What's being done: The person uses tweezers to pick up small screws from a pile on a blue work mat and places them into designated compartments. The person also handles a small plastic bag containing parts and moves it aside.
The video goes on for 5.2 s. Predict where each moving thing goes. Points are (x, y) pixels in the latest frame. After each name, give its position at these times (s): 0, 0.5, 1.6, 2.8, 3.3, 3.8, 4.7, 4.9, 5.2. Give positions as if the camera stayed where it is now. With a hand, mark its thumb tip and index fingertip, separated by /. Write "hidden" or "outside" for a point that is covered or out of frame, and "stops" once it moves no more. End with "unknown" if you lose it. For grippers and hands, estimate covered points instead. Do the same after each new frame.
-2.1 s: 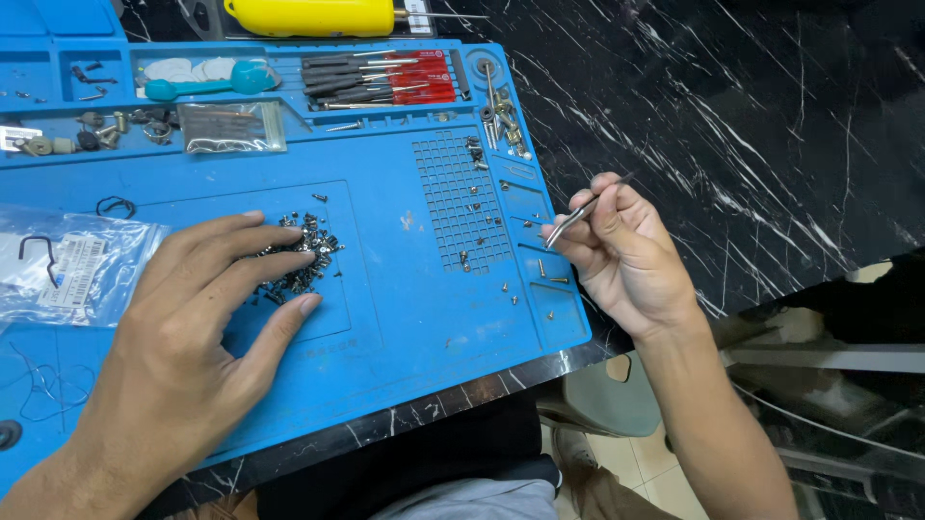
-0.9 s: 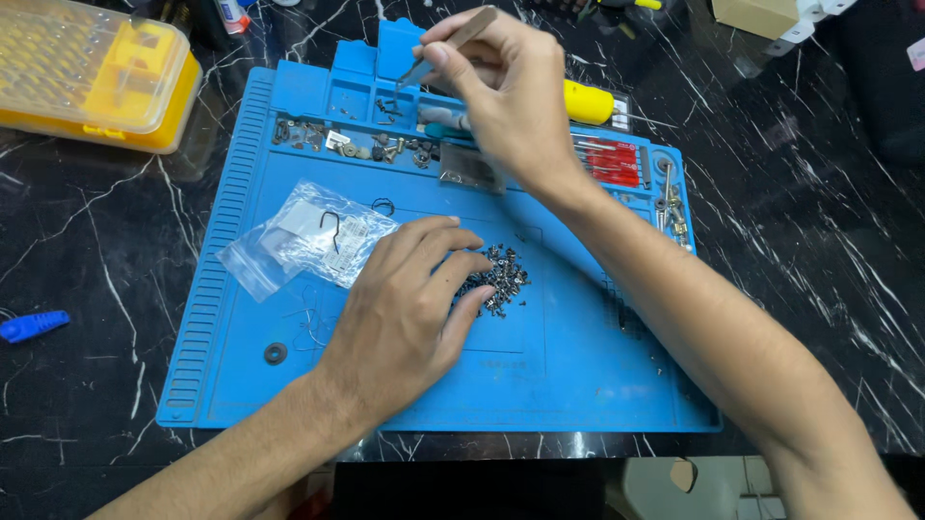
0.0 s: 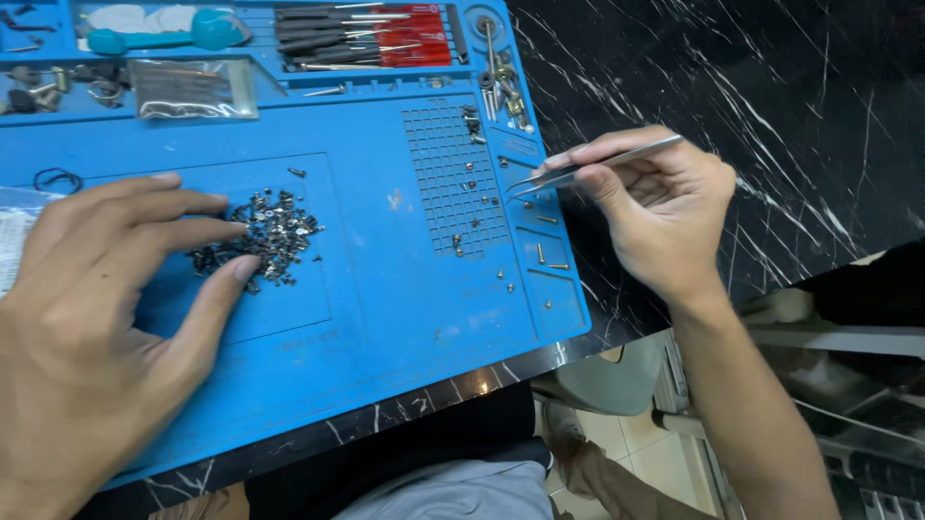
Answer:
metal tweezers: (593, 163) (550, 167) (577, 162) (595, 165) (580, 144) (546, 147) (546, 152) (546, 151) (529, 150)
left hand: (251, 264)/(231, 227) (246, 253)/(232, 225) (252, 255)/(240, 229) (257, 270)/(240, 230) (259, 266)/(242, 232) (257, 265)/(241, 237) (263, 267)/(244, 233) (263, 270)/(243, 233) (228, 249)/(199, 189)
right hand: (575, 168)/(578, 158) (529, 170)/(528, 159) (606, 131)/(591, 128) (576, 162)/(574, 162) (572, 144)/(573, 134) (534, 148)/(537, 142) (543, 151)/(541, 143) (541, 152)/(541, 142) (522, 154)/(520, 144)

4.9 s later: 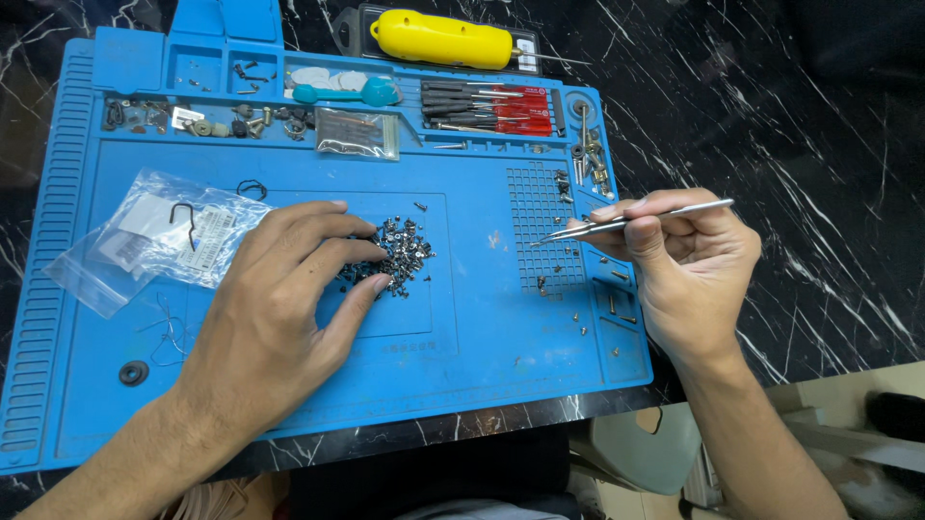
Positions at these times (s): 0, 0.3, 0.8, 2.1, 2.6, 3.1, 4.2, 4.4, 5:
metal tweezers: (636, 220) (625, 217) (473, 163) (524, 168) (467, 176) (464, 175) (365, 2) outside outside
small dark screw: (421, 207) (421, 207) (421, 207) (421, 207) (421, 207) (418, 208) (279, 81) (250, 55) (260, 66)
left hand: (386, 284)/(379, 252) (366, 263)/(360, 213) (270, 277)/(330, 201) (300, 244)/(336, 206) (304, 241)/(338, 208) (311, 238)/(341, 209) (290, 278)/(345, 208) (293, 283)/(347, 211) (297, 280)/(350, 214)
right hand: (634, 220)/(630, 212) (621, 220)/(615, 211) (460, 167)/(461, 160) (500, 170)/(502, 167) (447, 180)/(446, 172) (445, 180)/(443, 172) outside outside outside

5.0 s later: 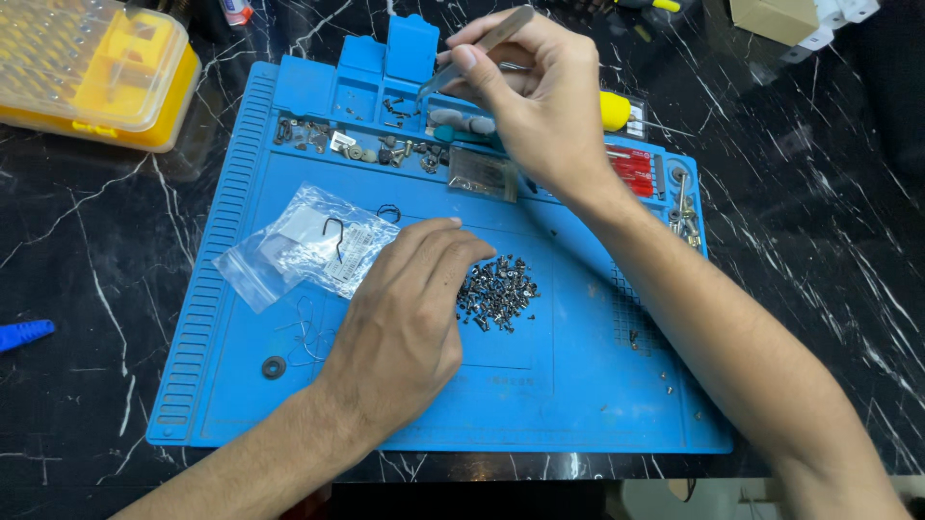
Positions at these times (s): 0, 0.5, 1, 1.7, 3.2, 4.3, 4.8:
metal tweezers: (473, 51) (430, 66) (452, 50) (527, 148) (455, 30) (444, 57) (442, 54)
left hand: (424, 303)/(486, 250) (428, 302)/(487, 252) (428, 307)/(489, 251) (492, 225)/(470, 178) (367, 92)/(379, 94) stops
right hand: (456, 52)/(450, 45) (409, 69)/(411, 78) (433, 50)/(431, 44) (546, 142)/(519, 133) (449, 39)/(442, 39) (438, 70)/(429, 68) (430, 63)/(426, 73)

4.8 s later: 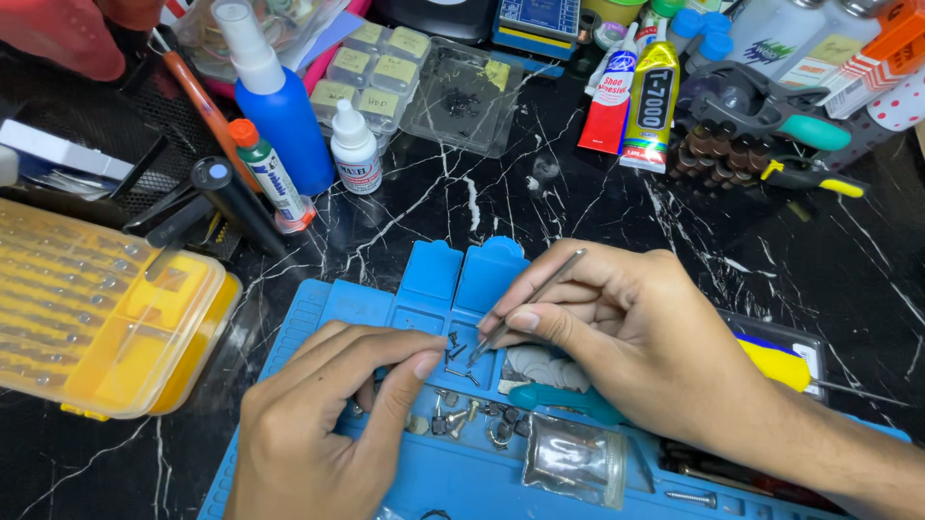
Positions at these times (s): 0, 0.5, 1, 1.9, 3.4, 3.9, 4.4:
metal tweezers: (528, 303) (534, 318) (524, 326) (811, 500) outside outside outside
small screw with washer: hidden hidden (472, 366) outside outside outside outside
left hand: (428, 352)/(443, 347) (427, 352)/(441, 347) (426, 353)/(439, 351) outside outside outside outside
right hand: (510, 319)/(503, 322) (513, 342)/(506, 328) (497, 342)/(500, 342) (782, 512)/(740, 440) outside outside outside

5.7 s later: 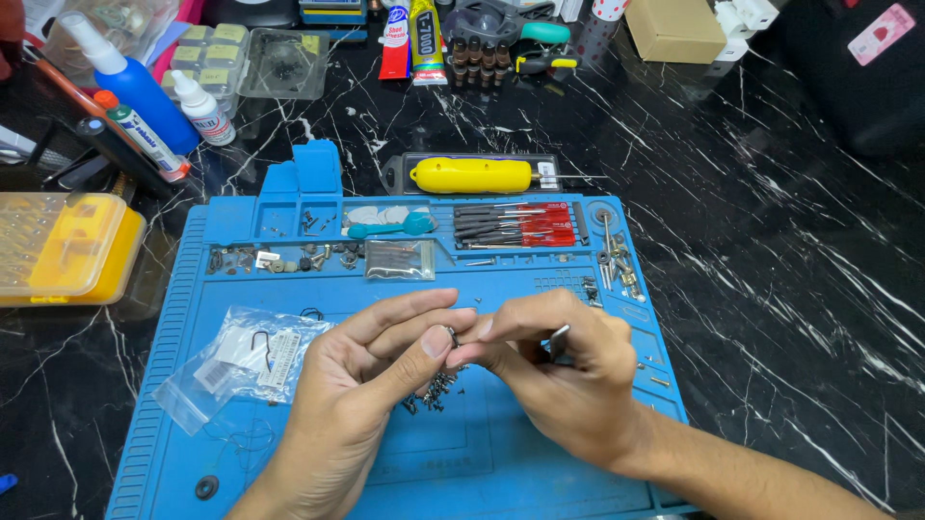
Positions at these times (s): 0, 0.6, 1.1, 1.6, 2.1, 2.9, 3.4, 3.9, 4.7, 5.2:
metal tweezers: (555, 344) (564, 371) (555, 378) (542, 319) (471, 246) (472, 240) (436, 221) (526, 251) (490, 301) (488, 293)
small screw with washer: (452, 337) (450, 337) (453, 337) (447, 315) hidden hidden hidden hidden hidden hidden
left hand: (442, 338)/(457, 298) (440, 339)/(458, 300) (449, 342)/(462, 305) (438, 322)/(451, 296) (337, 257)/(346, 255) (330, 217)/(333, 212) (387, 329)/(389, 304) (377, 320)/(392, 305) (371, 320)/(387, 307) (369, 317)/(387, 307)
right hand: (457, 351)/(489, 339) (454, 351)/(483, 336) (460, 341)/(463, 332) (452, 324)/(468, 313) (399, 289)/(431, 270) (406, 282)/(432, 266) (434, 237)/(428, 252) (508, 260)/(515, 237) (472, 319)/(464, 302) (469, 307)/(467, 293)

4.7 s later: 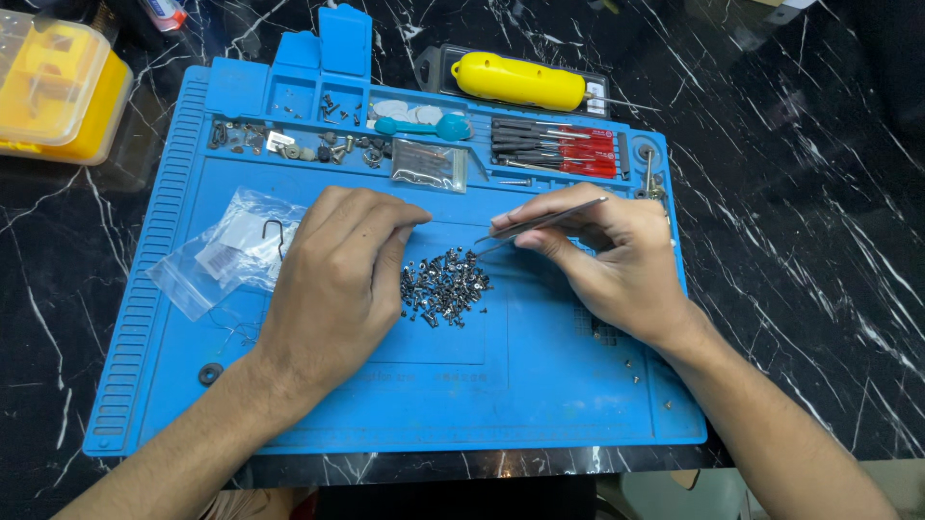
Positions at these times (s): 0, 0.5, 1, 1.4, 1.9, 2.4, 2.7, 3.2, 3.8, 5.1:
metal tweezers: (541, 222) (536, 214) (546, 197) (576, 205) (517, 94) (412, 34) (522, 171) (519, 209) (544, 170) (393, 35)
small dark screw: hidden (474, 252) (477, 242) (542, 255) hidden hidden hidden hidden hidden hidden
small dark screw: hidden hidden hidden hidden hidden hidden hidden (458, 251) (466, 221) (338, 84)
left hand: (406, 226)/(423, 215) (404, 222)/(423, 215) (404, 223)/(424, 212) (403, 223)/(422, 214) (372, 215)/(392, 201) (369, 214)/(383, 198) (370, 210)/(385, 196) (368, 210)/(385, 197) (368, 212)/(385, 199) (372, 217)/(384, 201)
right hand: (517, 239)/(511, 220) (514, 226)/(512, 211) (530, 205)/(535, 194) (591, 181)/(580, 175) (507, 86)/(494, 90) (383, 43)/(388, 27) (497, 181)/(503, 169) (498, 221)/(501, 209) (536, 170)/(537, 163) (368, 40)/(378, 35)

